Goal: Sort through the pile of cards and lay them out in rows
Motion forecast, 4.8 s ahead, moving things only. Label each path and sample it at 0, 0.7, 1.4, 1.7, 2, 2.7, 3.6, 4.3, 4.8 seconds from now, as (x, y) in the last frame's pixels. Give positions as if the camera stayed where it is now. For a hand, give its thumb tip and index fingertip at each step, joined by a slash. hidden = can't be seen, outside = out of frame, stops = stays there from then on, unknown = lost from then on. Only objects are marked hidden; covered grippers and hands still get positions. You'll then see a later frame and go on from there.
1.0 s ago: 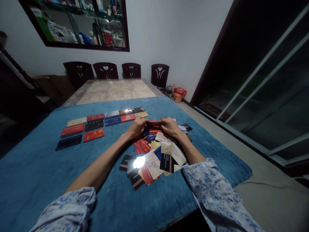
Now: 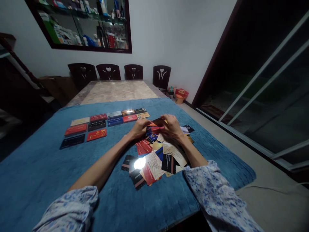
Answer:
gold card: (157, 122) (154, 124) (153, 125) (153, 124) (153, 124) (153, 124) (151, 125) (145, 124) (137, 118)
left hand: (146, 125)/(151, 125) (151, 127)/(153, 126) (146, 127)/(150, 122) (146, 128)/(151, 121) (146, 127)/(150, 119) (147, 129)/(150, 120) (146, 130)/(148, 123) (140, 129)/(143, 122) (132, 124)/(134, 118)
right hand: (161, 122)/(158, 120) (156, 125)/(155, 125) (160, 126)/(156, 121) (160, 128)/(156, 121) (160, 128)/(156, 119) (158, 129)/(157, 119) (156, 130)/(156, 124) (152, 128)/(151, 124) (143, 122)/(142, 117)

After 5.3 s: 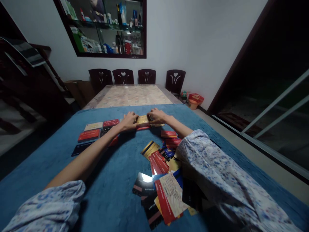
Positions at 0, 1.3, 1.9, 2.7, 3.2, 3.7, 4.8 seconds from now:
left hand: (138, 125)/(139, 120) (136, 123)/(137, 121) (136, 119)/(139, 116) (147, 132)/(151, 130) (161, 134)/(163, 134) (161, 136)/(163, 138) (159, 129)/(162, 131)
right hand: (150, 123)/(148, 119) (148, 121)/(146, 119) (148, 120)/(144, 116) (160, 128)/(156, 127) (173, 133)/(171, 130) (175, 138)/(172, 135) (175, 130)/(170, 127)

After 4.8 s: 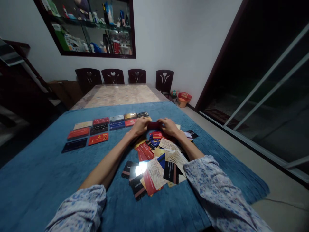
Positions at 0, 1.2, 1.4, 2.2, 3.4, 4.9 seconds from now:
red card: (154, 126) (153, 124) (154, 124) (153, 124) (151, 126) (132, 135)
left hand: (147, 124)/(150, 126) (146, 128)/(151, 123) (146, 128)/(151, 122) (146, 129)/(151, 121) (144, 131)/(149, 125) (124, 140)/(128, 134)
right hand: (161, 125)/(157, 122) (160, 127)/(156, 121) (160, 126)/(156, 121) (159, 127)/(156, 119) (158, 129)/(155, 123) (138, 140)/(137, 131)

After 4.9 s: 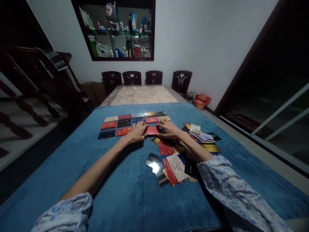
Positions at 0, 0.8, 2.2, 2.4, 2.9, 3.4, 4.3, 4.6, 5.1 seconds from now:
red card: (152, 130) (128, 130) (109, 126) stops
left hand: (145, 134)/(149, 129) (121, 134)/(126, 127) (104, 131)/(108, 126) (104, 131)/(109, 126) (104, 131)/(109, 126) (104, 129)/(108, 123) (120, 127)/(121, 130) (128, 129)/(130, 130) (146, 129)/(151, 130)
right hand: (157, 135)/(156, 128) (134, 134)/(134, 127) (116, 127)/(116, 125) (115, 129)/(115, 126) (115, 129)/(115, 126) (114, 128)/(114, 123) (128, 124)/(128, 124) (136, 124)/(136, 125) (157, 127)/(155, 126)

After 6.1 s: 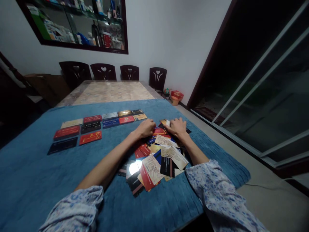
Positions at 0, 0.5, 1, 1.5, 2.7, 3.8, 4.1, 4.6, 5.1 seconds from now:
black card with a pale back: (168, 123) (161, 123) (158, 126) (159, 126) (156, 124) (155, 122) (154, 122) (154, 122) (148, 116)
left hand: (151, 129)/(154, 130) (150, 129)/(154, 129) (153, 128)/(156, 128) (154, 129)/(155, 129) (148, 123)/(152, 123) (148, 125)/(152, 119) (150, 127)/(153, 120) (149, 128)/(151, 120) (144, 122)/(145, 117)
right hand: (164, 125)/(170, 125) (163, 127)/(163, 128) (162, 129)/(154, 124) (164, 129)/(161, 126) (163, 123)/(159, 119) (162, 126)/(158, 118) (160, 127)/(158, 117) (159, 128)/(157, 119) (154, 121)/(150, 114)

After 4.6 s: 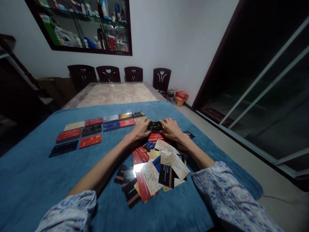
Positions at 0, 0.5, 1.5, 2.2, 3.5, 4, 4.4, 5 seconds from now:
black card with a pale back: (154, 126) (149, 119) (140, 113) stops
left hand: (149, 131)/(152, 124) (145, 125)/(146, 120) (135, 117)/(136, 115) (134, 119)/(135, 117) (146, 127)/(149, 126) (149, 130)/(152, 129) (153, 130)/(154, 131) (157, 132)/(154, 134)
right hand: (160, 131)/(158, 122) (155, 124)/(151, 117) (147, 116)/(142, 112) (145, 116)/(141, 114) (160, 123)/(159, 121) (157, 124)/(160, 123) (158, 122)/(162, 120) (163, 126)/(161, 124)

